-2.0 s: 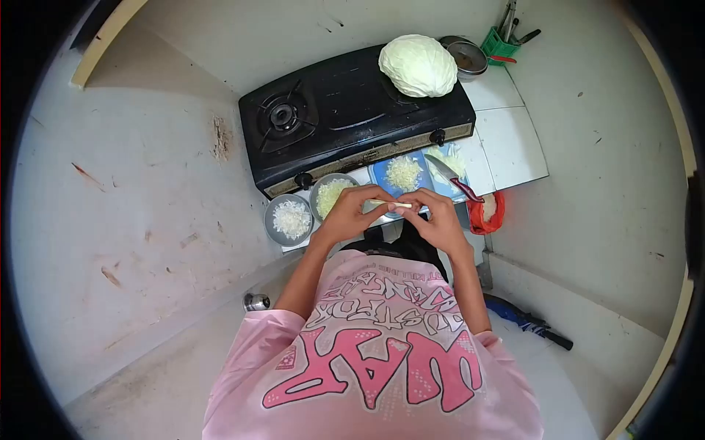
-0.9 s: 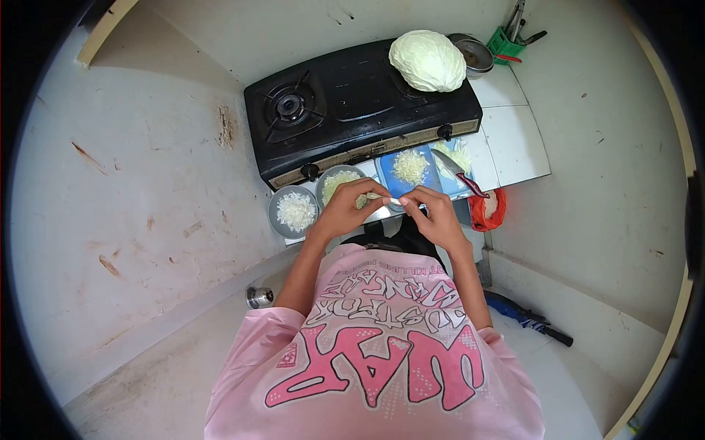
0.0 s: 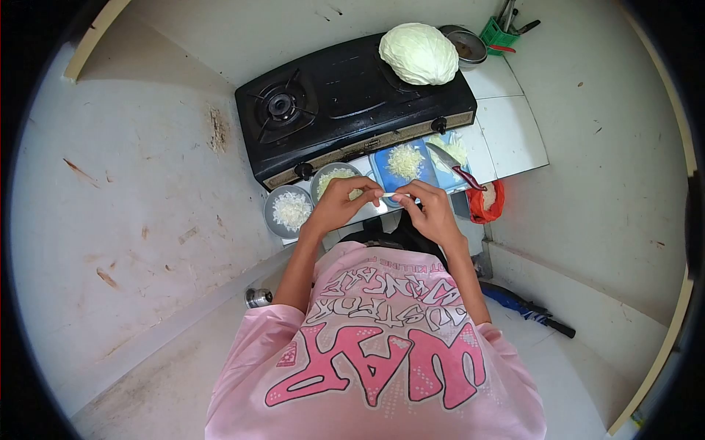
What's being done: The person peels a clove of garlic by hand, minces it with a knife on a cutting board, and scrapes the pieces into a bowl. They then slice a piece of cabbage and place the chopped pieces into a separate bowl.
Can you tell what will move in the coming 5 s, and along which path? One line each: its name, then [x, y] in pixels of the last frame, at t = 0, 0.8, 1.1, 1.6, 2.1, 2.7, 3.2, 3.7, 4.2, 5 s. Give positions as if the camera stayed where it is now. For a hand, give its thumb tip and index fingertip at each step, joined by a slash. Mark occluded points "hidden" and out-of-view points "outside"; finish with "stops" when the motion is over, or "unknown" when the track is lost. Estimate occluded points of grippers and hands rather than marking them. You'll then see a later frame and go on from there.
pale cabbage strip: [390, 195] [402, 171] [417, 163] [452, 172] [461, 176] [443, 175] [437, 174] [435, 172] [402, 180] [408, 189]
left hand: [380, 195]/[382, 194] [403, 184]/[406, 172] [416, 167]/[416, 165] [445, 184]/[444, 178] [452, 187]/[449, 179] [443, 180]/[435, 167] [441, 175]/[436, 169] [440, 174]/[434, 169] [405, 180]/[401, 178] [408, 197]/[406, 193]
right hand: [400, 197]/[400, 194] [419, 176]/[416, 198] [444, 166]/[433, 185] [471, 173]/[468, 163] [465, 178]/[464, 171] [449, 181]/[444, 167] [446, 182]/[440, 167] [443, 180]/[443, 172] [458, 166]/[461, 156] [468, 177]/[469, 163]

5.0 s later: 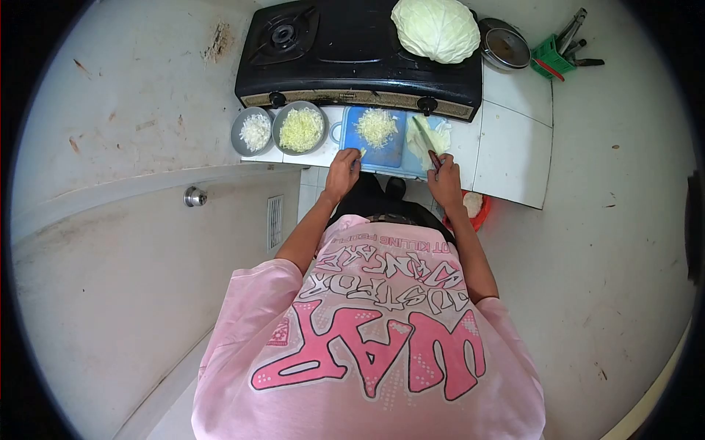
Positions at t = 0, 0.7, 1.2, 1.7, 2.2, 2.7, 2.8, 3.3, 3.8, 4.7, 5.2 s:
kitchen knife with red handle: [428, 147] [398, 160] [394, 160] [386, 162] [384, 166] [380, 166] [384, 167] [377, 165] [381, 162] [379, 163] [372, 164]
right hand: [433, 171]/[442, 158] [411, 176]/[416, 174] [407, 173]/[413, 174] [399, 179]/[408, 175] [395, 185]/[406, 180] [387, 179]/[397, 175] [391, 181]/[401, 177] [382, 178]/[392, 173] [386, 177]/[396, 173] [383, 176]/[393, 171] [375, 174]/[385, 169]

